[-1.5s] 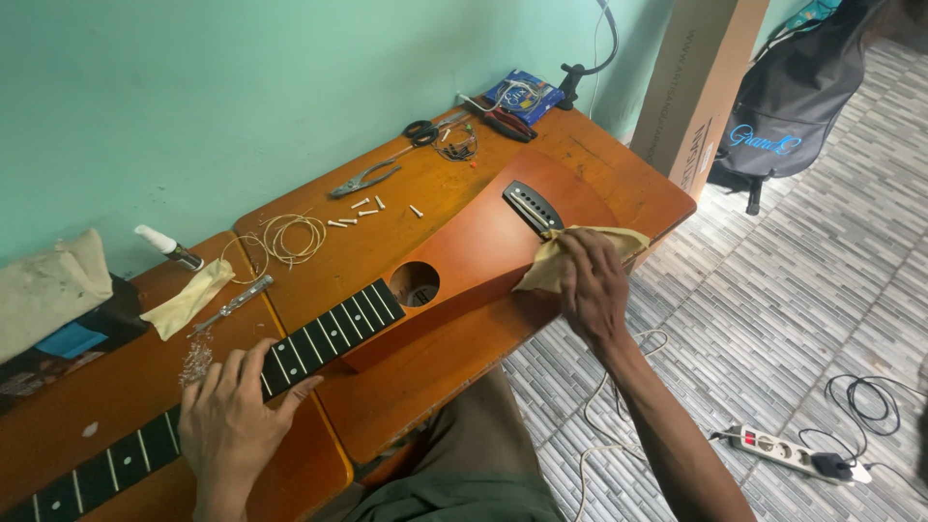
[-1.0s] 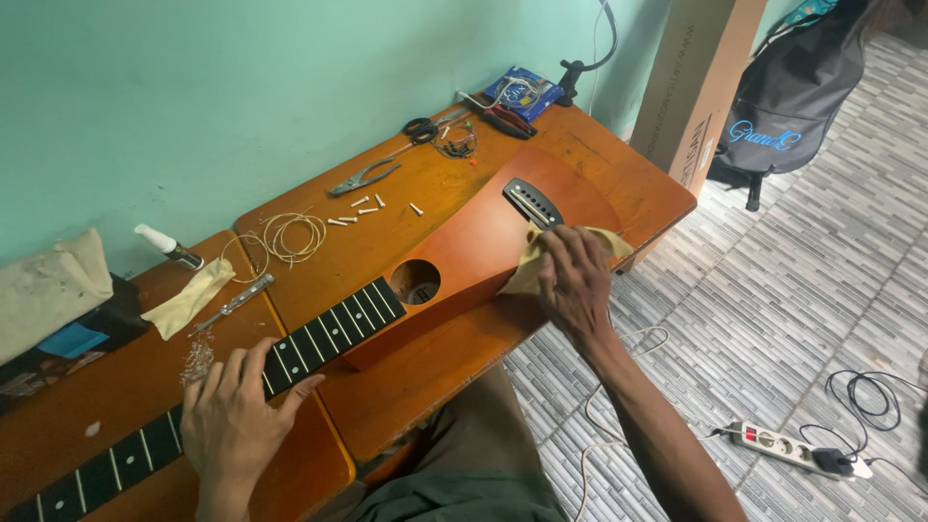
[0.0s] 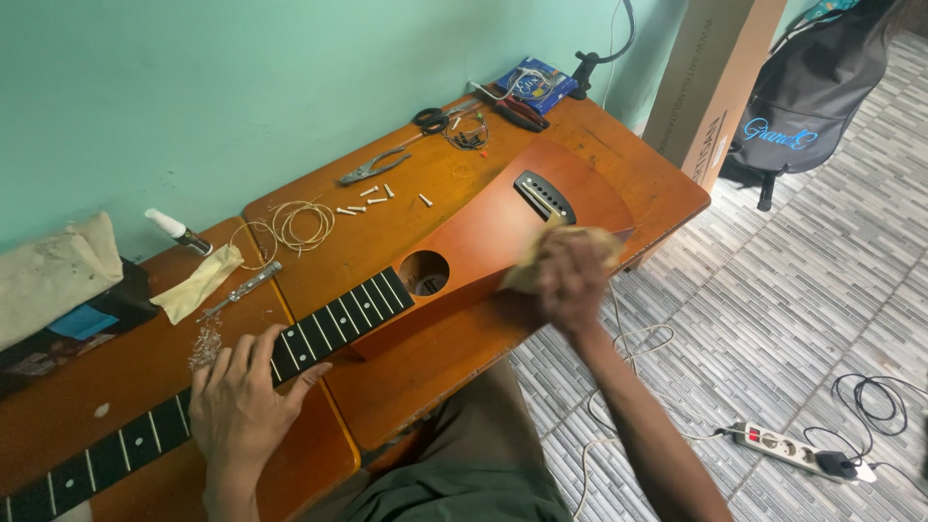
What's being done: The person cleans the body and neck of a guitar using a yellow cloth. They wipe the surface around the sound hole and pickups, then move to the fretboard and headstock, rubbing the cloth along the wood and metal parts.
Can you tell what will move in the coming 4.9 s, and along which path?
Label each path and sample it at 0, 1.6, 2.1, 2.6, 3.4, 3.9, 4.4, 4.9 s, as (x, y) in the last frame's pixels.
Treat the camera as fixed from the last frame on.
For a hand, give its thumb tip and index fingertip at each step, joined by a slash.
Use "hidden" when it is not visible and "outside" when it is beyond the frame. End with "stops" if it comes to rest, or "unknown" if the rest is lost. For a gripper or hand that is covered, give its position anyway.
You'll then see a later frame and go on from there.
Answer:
yellow cleaning cloth: (560, 252) (454, 303) (587, 246) (383, 329) (483, 226) (485, 251) (479, 238) (570, 240)
left hand: (328, 368)/(275, 330) (262, 393)/(276, 325) (270, 401)/(277, 328) (261, 404)/(277, 331) (266, 401)/(275, 328) (266, 410)/(274, 335) (263, 409)/(271, 337) (272, 411)/(275, 337)
right hand: (553, 264)/(546, 251) (426, 317)/(398, 339) (547, 290)/(525, 283) (357, 352)/(329, 385) (417, 222)/(412, 178) (454, 263)/(458, 239) (443, 259)/(430, 218) (585, 241)/(576, 204)

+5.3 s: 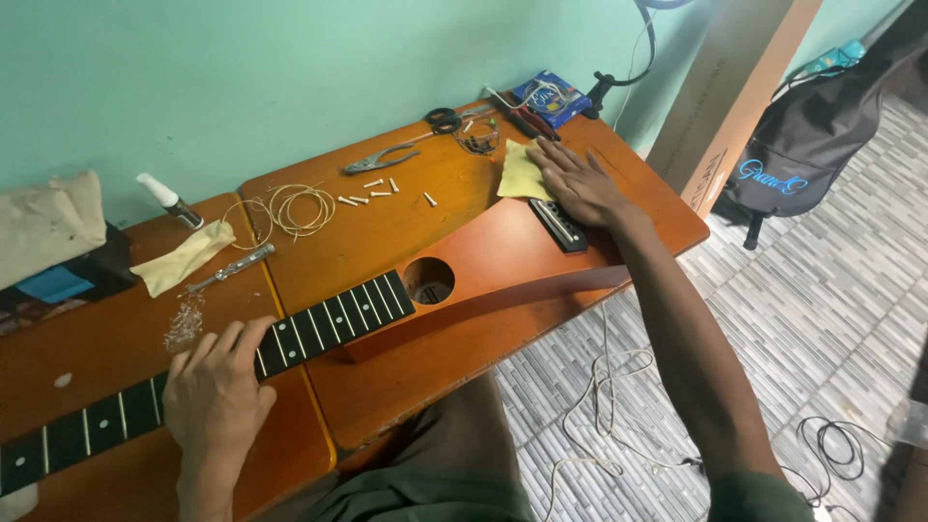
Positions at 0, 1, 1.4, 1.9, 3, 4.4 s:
yellow cleaning cloth: (529, 174) (481, 215) (464, 239) (345, 277) (404, 262) (487, 270)
left hand: (254, 384)/(267, 316) (259, 386)/(266, 318) (258, 390)/(262, 329) stops
right hand: (545, 171)/(529, 146) (454, 225)/(451, 216) (442, 243)/(452, 234) (345, 261)/(388, 283) (393, 246)/(433, 264) (489, 278)/(476, 232)

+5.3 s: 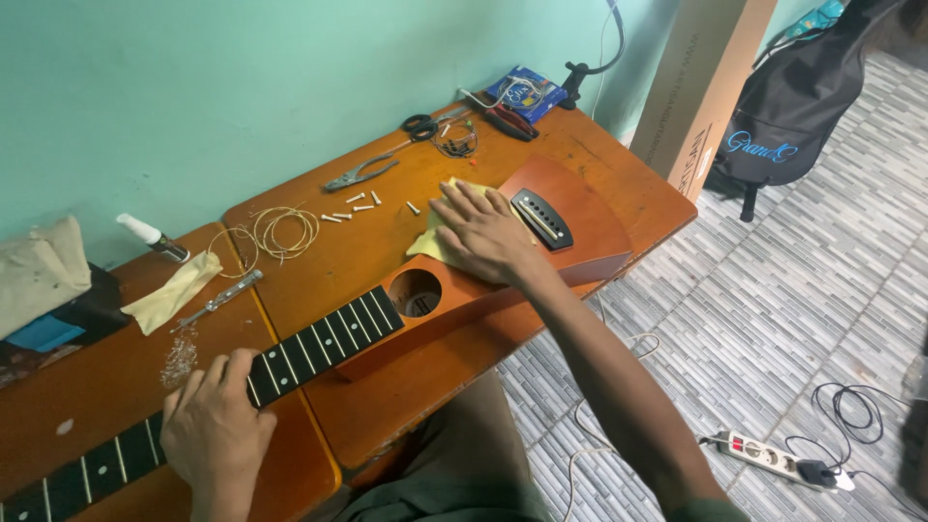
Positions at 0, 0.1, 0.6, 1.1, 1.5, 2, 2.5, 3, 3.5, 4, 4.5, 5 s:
yellow cleaning cloth: (461, 222) (450, 251) (591, 257) (516, 188) (581, 253) (511, 181) (549, 195) (572, 219) (497, 269) (440, 294) (445, 281) (467, 309)
right hand: (437, 234)/(431, 199) (431, 250)/(423, 213) (590, 265)/(583, 224) (520, 174)/(498, 156) (584, 262)/(567, 220) (515, 168)/(501, 147) (547, 206)/(529, 178) (561, 229)/(553, 192) (470, 297)/(466, 241) (414, 310)/(402, 259) (422, 307)/(417, 258) (450, 335)/(448, 281)

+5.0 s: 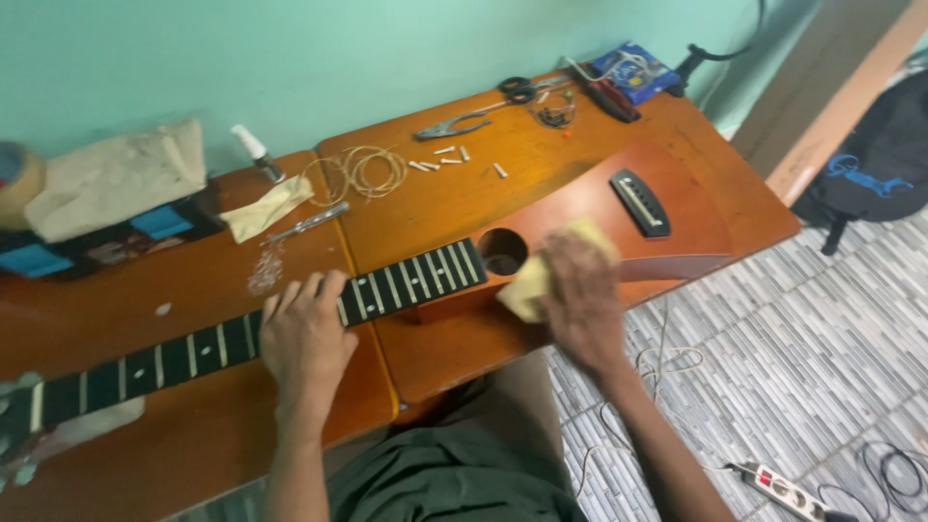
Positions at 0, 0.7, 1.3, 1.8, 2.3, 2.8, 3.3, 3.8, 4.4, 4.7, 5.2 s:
yellow cleaning cloth: (555, 270) (456, 303) (460, 299) (441, 285) (410, 284) (299, 314) (420, 282) (189, 344) (181, 341) (176, 339) (280, 311)
left hand: (337, 333)/(342, 293) (334, 337)/(342, 291) (329, 332)/(342, 288) (329, 330)/(342, 285) (207, 384)/(159, 309) (62, 381)/(137, 340) outside/(98, 332) outside outside outside outside/(32, 300)
right hand: (532, 292)/(542, 239) (461, 351)/(434, 324) (471, 328)/(449, 327) (433, 308)/(410, 262) (397, 292)/(379, 244) (171, 337)/(178, 292) (380, 248)/(386, 209) (48, 393)/(30, 320) (317, 276)/(317, 256) (19, 389)/(13, 346) (302, 319)/(297, 239)

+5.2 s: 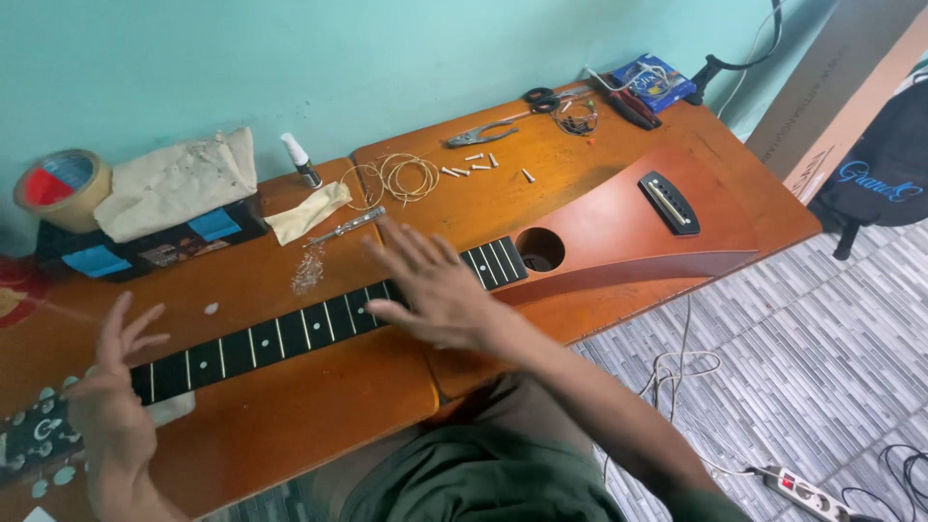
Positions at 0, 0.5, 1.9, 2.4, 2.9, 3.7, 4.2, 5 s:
yellow cleaning cloth: (345, 307) (434, 281) (519, 255) (484, 294) (402, 306) (396, 285) (486, 268) (456, 284)
left hand: (96, 372)/(130, 295) (101, 385)/(159, 308) (104, 386)/(173, 319) (108, 382)/(176, 323) (83, 386)/(168, 314) (10, 421)/(86, 310) (38, 405)/(120, 309) (47, 411)/(134, 317)
right hand: (368, 313)/(362, 239) (446, 312)/(426, 263) (548, 199)/(534, 212) (481, 308)/(469, 300) (355, 320)/(357, 271) (358, 329)/(353, 281) (473, 270)/(488, 252) (468, 330)/(452, 269)

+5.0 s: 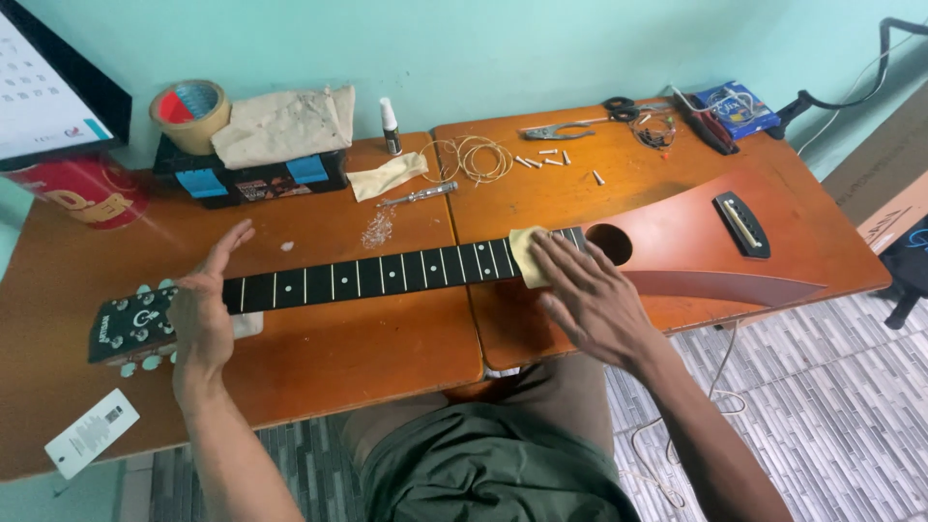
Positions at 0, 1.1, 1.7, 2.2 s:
yellow cleaning cloth: (534, 257) (492, 263) (527, 239) (572, 248)
left hand: (189, 284)/(246, 230) (183, 274)/(252, 231) (210, 266)/(258, 230) (236, 264)/(263, 227)
right hand: (538, 301)/(531, 243) (447, 332)/(478, 273) (491, 294)/(513, 237) (579, 301)/(578, 260)

